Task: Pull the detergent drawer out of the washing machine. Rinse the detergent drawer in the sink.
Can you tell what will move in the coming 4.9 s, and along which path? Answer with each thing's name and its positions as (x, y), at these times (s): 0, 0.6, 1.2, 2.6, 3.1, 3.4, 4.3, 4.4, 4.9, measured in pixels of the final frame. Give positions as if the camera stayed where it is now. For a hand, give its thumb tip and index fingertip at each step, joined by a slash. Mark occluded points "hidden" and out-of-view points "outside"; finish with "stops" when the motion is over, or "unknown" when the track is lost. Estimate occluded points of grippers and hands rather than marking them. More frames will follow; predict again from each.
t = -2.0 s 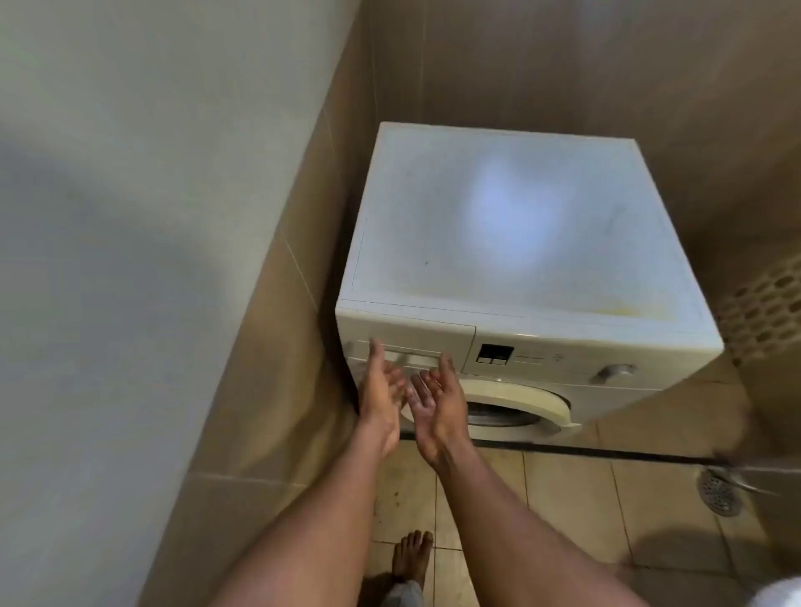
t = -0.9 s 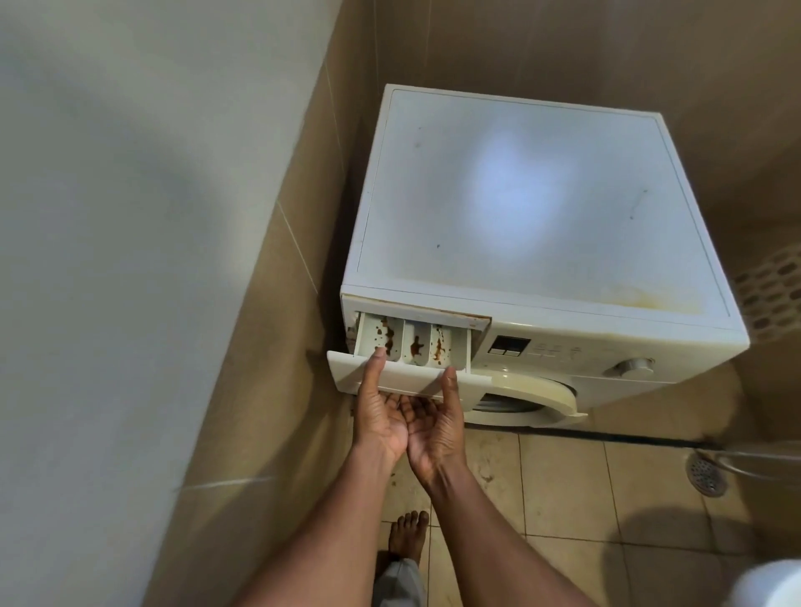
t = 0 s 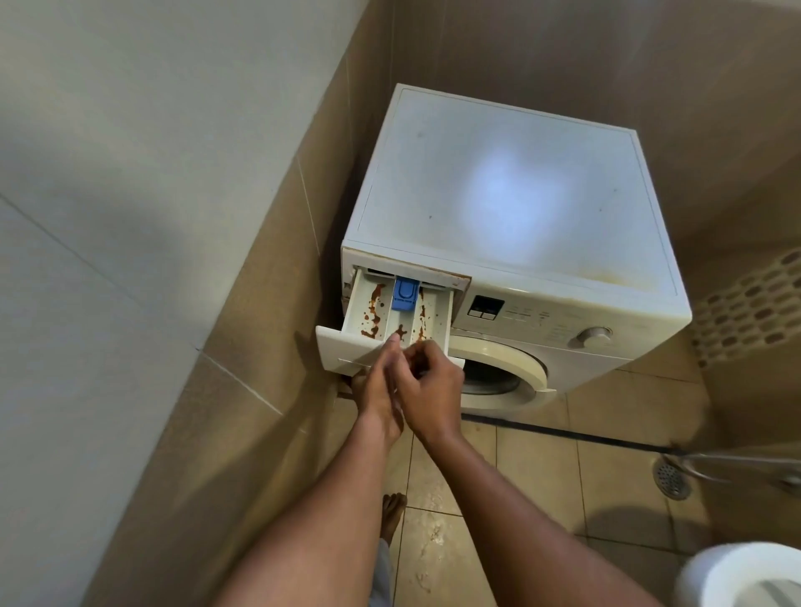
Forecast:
white detergent drawer with blue insert: (396, 319) (384, 316) (385, 313) (400, 370) (620, 548) outside hidden hidden hidden
left hand: (405, 338)/(397, 356) (404, 341)/(393, 352) (404, 339)/(390, 349) (407, 427)/(395, 416) outside outside unknown
right hand: (397, 350)/(397, 358) (404, 331)/(406, 287) (404, 332)/(408, 286) (419, 400)/(419, 333) (678, 597)/(674, 579) outside unknown

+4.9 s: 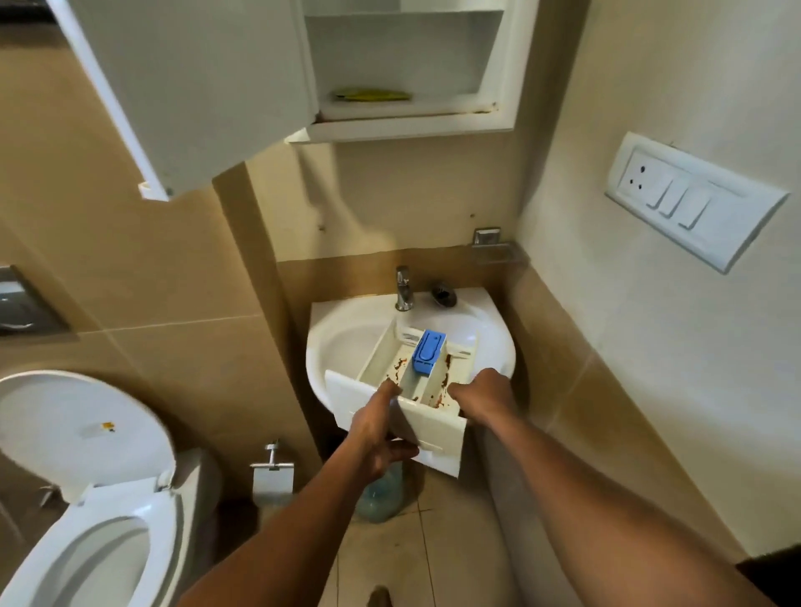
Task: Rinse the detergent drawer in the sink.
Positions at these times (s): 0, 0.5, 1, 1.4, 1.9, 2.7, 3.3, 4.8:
white detergent drawer with blue insert: (416, 386) (422, 341) (436, 334) (434, 340) (421, 335) (419, 330) (418, 338) (405, 347)
left hand: (405, 390)/(392, 405) (392, 331)/(392, 353) (400, 323)/(404, 344) (398, 333)/(402, 347) (395, 324)/(394, 344) (388, 332)/(391, 346) (396, 351)/(404, 361) (396, 352)/(395, 370)
right hand: (452, 390)/(460, 395) (440, 338)/(450, 354) (391, 269)/(402, 270) (405, 277)/(405, 274) (407, 269)/(407, 269) (404, 271)/(406, 271) (399, 270)/(398, 276) (429, 323)/(423, 323)

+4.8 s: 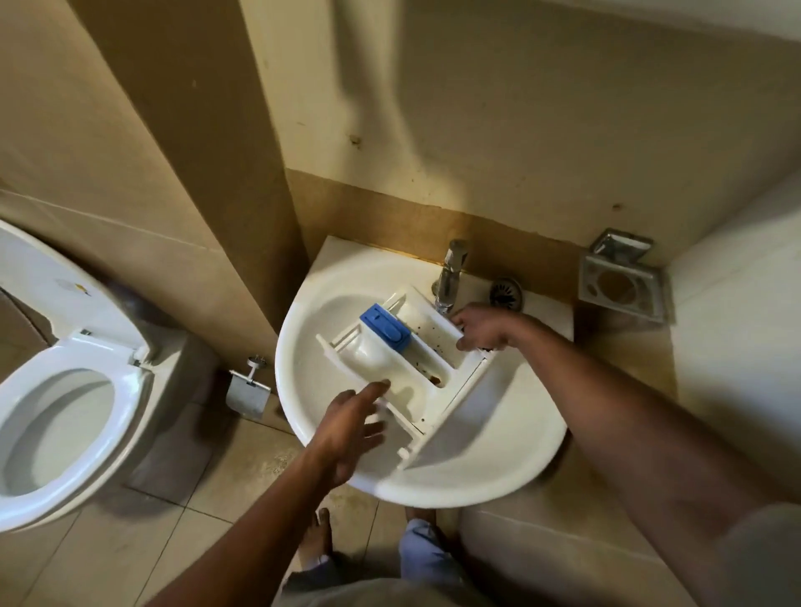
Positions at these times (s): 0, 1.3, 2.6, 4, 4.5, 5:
white detergent drawer with blue insert: (413, 363) (429, 364) (409, 367) (420, 381) (417, 386) (413, 392)
left hand: (387, 385)/(382, 397) (414, 403)/(421, 400) (382, 398)/(390, 398) (383, 353)/(384, 357) unknown
right hand: (460, 346)/(455, 337) (456, 263)/(461, 252) (469, 255)/(464, 259) stops

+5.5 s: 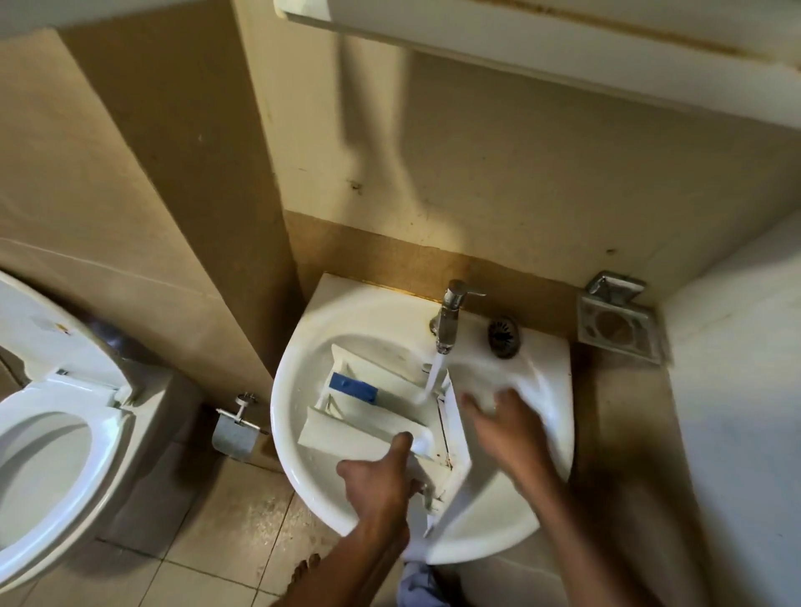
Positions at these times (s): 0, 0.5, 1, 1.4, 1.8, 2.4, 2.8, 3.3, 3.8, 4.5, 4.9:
white detergent drawer with blue insert: (390, 423) (405, 423) (426, 416) (435, 425) (426, 422) (439, 424) (410, 437) (372, 418) (364, 400) (362, 409) (364, 399)
left hand: (411, 439)/(385, 454) (401, 499)/(402, 462) (445, 480)/(421, 437) (463, 494)/(431, 456) (411, 496)/(414, 443) (405, 484)/(422, 436) (405, 497)/(411, 460) (421, 511)/(379, 442) (408, 493)/(373, 440) (369, 485)/(368, 454) (355, 466)/(354, 446)
right hand: (458, 392)/(484, 407) (471, 446)/(467, 444) (467, 392)/(462, 373) (461, 420)/(471, 440) (459, 433)/(468, 442) (477, 450)/(472, 448) (447, 450)/(447, 440) (404, 399)/(408, 380) (396, 374)/(399, 370) (430, 365)/(418, 351) (435, 359)/(435, 354)

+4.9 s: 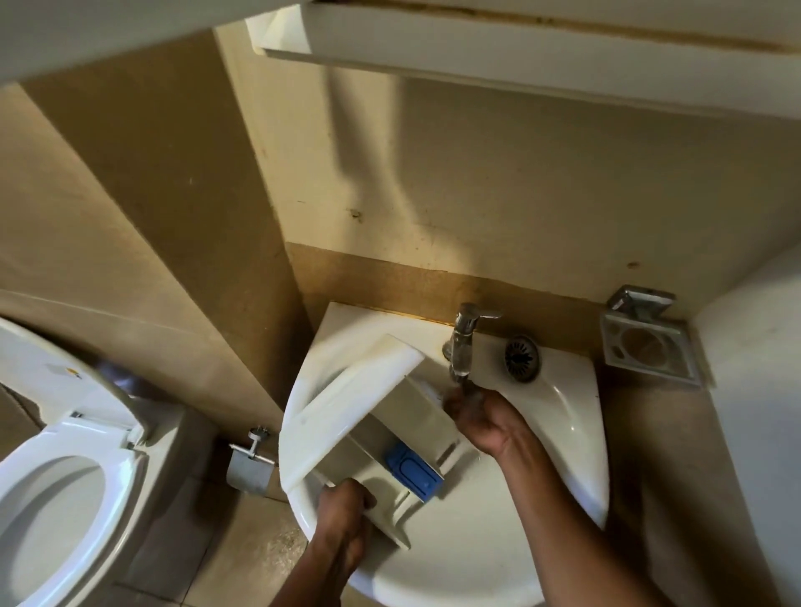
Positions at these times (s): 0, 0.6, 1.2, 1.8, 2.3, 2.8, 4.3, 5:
white detergent drawer with blue insert: (378, 436) (423, 444) (411, 484) (479, 473) (503, 499) (475, 488) (427, 484) (449, 488)
left hand: (371, 511)/(369, 488) (412, 519)/(419, 485) (361, 510)/(376, 481) (423, 474)/(436, 456) (451, 475)/(465, 445) (421, 462)/(440, 442) (374, 468)/(388, 447) (420, 434)/(442, 424)
right hand: (450, 388)/(450, 382) (461, 423)/(459, 376) (475, 457)/(469, 433) (544, 478)/(541, 471) (576, 495)/(581, 494) (548, 491)/(545, 487) (468, 483)/(474, 487) (475, 539)/(477, 527)

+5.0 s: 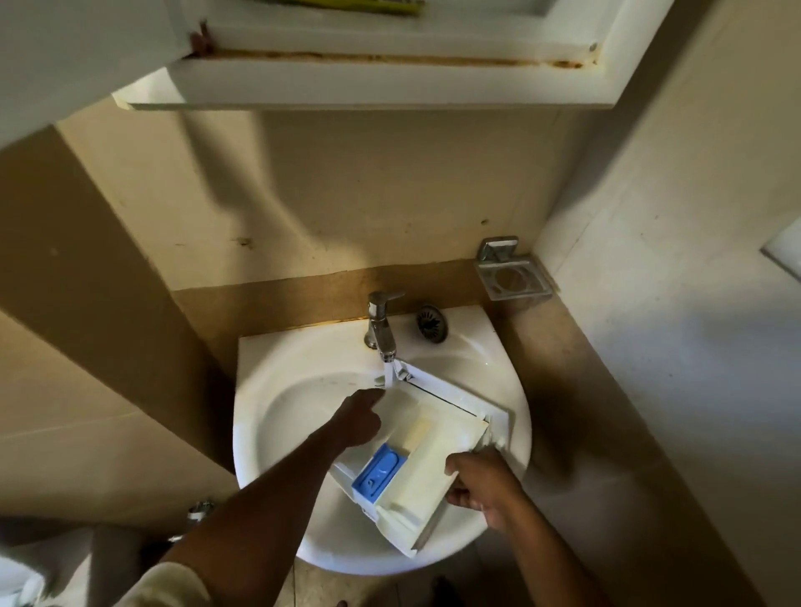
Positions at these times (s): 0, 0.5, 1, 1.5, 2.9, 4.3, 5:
white detergent drawer with blue insert: (413, 451) (419, 440) (408, 423) (409, 428) (459, 421) (419, 449) (436, 429)
left hand: (373, 419)/(387, 403) (365, 446)/(371, 450) (352, 431)/(365, 435) (355, 425)/(365, 421) (393, 421)/(414, 432) (414, 475)/(414, 491) (414, 412)/(413, 432)
right hand: (448, 477)/(446, 468) (455, 422)/(461, 418) (440, 399)/(446, 396) (445, 404)/(450, 405) (449, 468)/(487, 463) (452, 442)/(454, 440) (459, 427)/(469, 439)

